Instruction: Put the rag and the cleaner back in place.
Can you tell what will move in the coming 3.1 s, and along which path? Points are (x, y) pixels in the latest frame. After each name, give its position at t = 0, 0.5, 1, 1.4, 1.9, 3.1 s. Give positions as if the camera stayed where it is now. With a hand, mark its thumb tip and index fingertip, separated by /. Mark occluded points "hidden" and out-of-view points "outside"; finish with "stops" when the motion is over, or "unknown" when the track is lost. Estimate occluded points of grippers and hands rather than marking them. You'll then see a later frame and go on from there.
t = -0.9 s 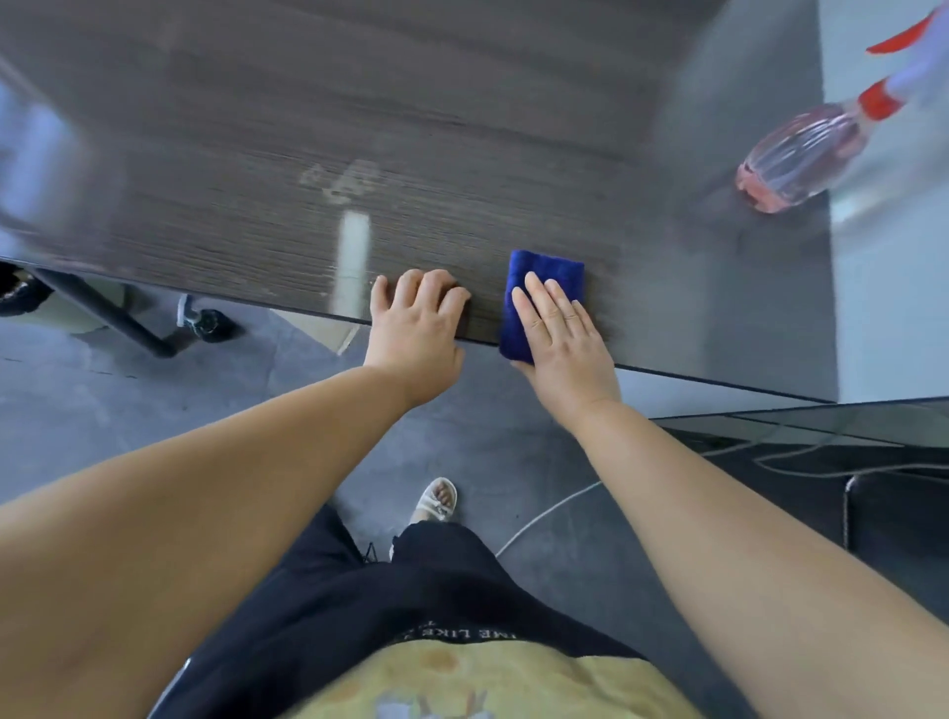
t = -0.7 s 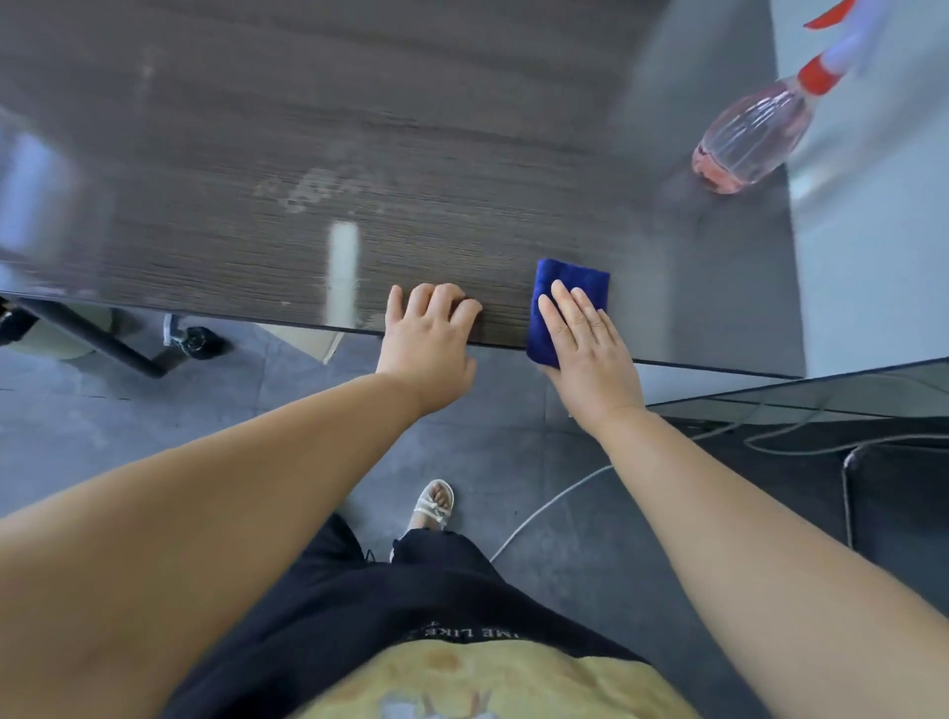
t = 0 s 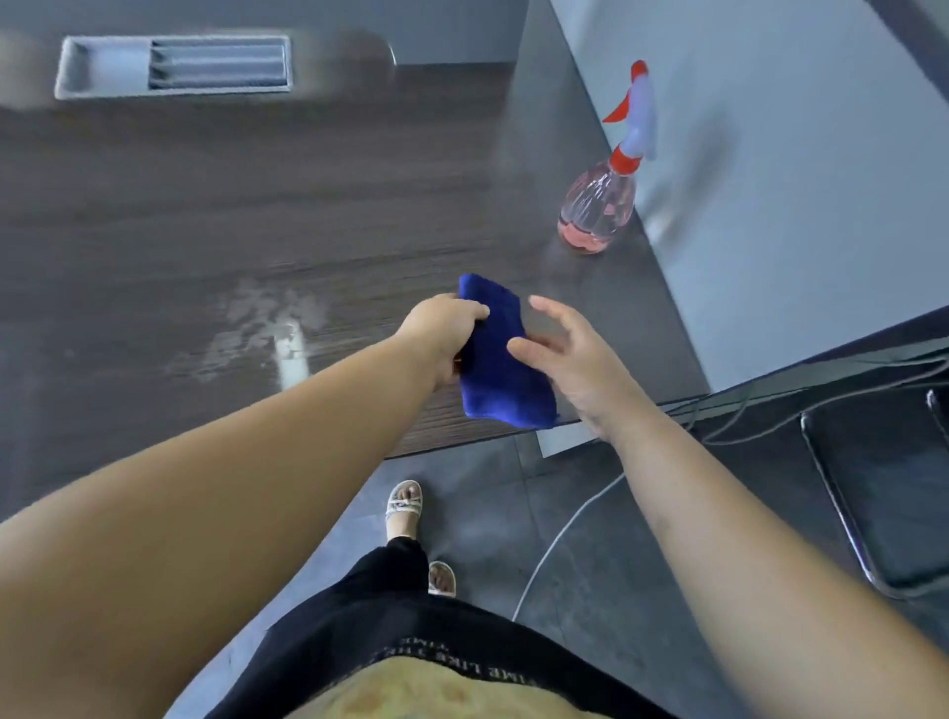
blue rag: (500, 356) (577, 297) (633, 283) (583, 221) (490, 72) (481, 73)
spray bottle with red and white nozzle: (608, 185) (608, 185) (613, 184) (520, 152) (419, 72) (410, 49)
left hand: (486, 313)/(486, 308) (557, 233)/(540, 223) (621, 221)/(609, 166) (545, 175)/(519, 134) (444, 93)/(408, 51) (437, 72)/(378, 42)
right hand: (507, 343)/(524, 300) (583, 275)/(585, 270) (643, 263)/(646, 247) (590, 198)/(593, 181) (490, 81)/(498, 75) (457, 116)/(459, 86)

